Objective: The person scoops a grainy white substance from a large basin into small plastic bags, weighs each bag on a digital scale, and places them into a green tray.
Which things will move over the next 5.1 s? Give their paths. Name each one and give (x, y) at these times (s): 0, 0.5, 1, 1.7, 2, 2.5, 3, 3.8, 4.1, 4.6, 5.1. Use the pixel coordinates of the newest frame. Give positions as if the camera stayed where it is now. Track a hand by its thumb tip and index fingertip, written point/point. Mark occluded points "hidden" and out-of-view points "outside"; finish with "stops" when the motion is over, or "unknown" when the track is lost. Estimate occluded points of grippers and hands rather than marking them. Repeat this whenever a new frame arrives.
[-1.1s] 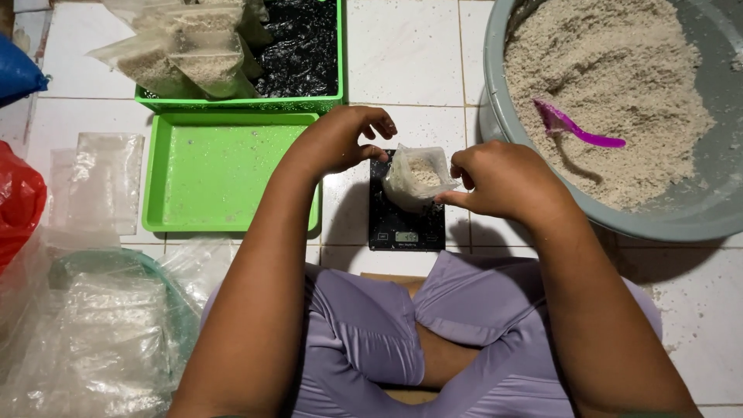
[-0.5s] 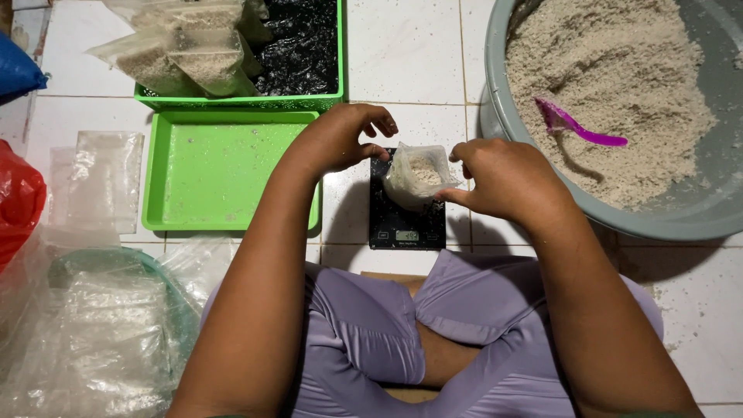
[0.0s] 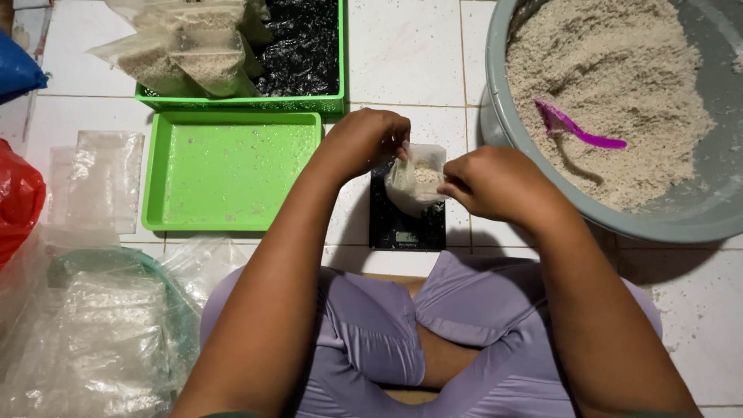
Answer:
small clear bag of white grains: (414, 180) (419, 184) (417, 185) (420, 185) (422, 184) (420, 184) (423, 185) (422, 191) (421, 193) (421, 192) (428, 190)
left hand: (395, 157)/(400, 151) (395, 169)/(400, 145) (404, 174)/(413, 161) (405, 173)/(415, 158) (403, 177)/(419, 160) (389, 174)/(399, 157) (396, 174)/(404, 166) (411, 182)/(411, 173) (411, 182)/(410, 170) (414, 181)/(416, 171) (422, 186)/(427, 165)
right hand: (449, 188)/(460, 192) (447, 199)/(460, 172) (438, 191)/(447, 164) (444, 177)/(449, 171) (443, 174)/(442, 172) (462, 179)/(464, 171) (460, 182)/(462, 176) (440, 182)/(443, 176) (441, 182)/(443, 177) (449, 179)/(444, 177) (480, 127)/(483, 113)

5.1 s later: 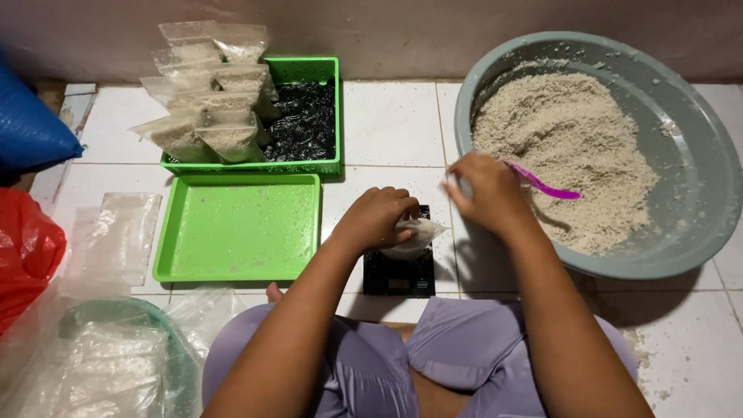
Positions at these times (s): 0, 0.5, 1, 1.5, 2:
small clear bag of white grains: (412, 238) (410, 239) (363, 140) (295, 47) (283, 57)
left hand: (408, 235)/(411, 218) (405, 230)/(413, 221) (353, 88)/(356, 112) (280, 26)/(284, 17) (271, 44)/(268, 20)
right hand: (453, 185)/(454, 174) (453, 186)/(483, 148) (456, 190)/(479, 155) (460, 184)/(489, 148) (458, 186)/(488, 146)

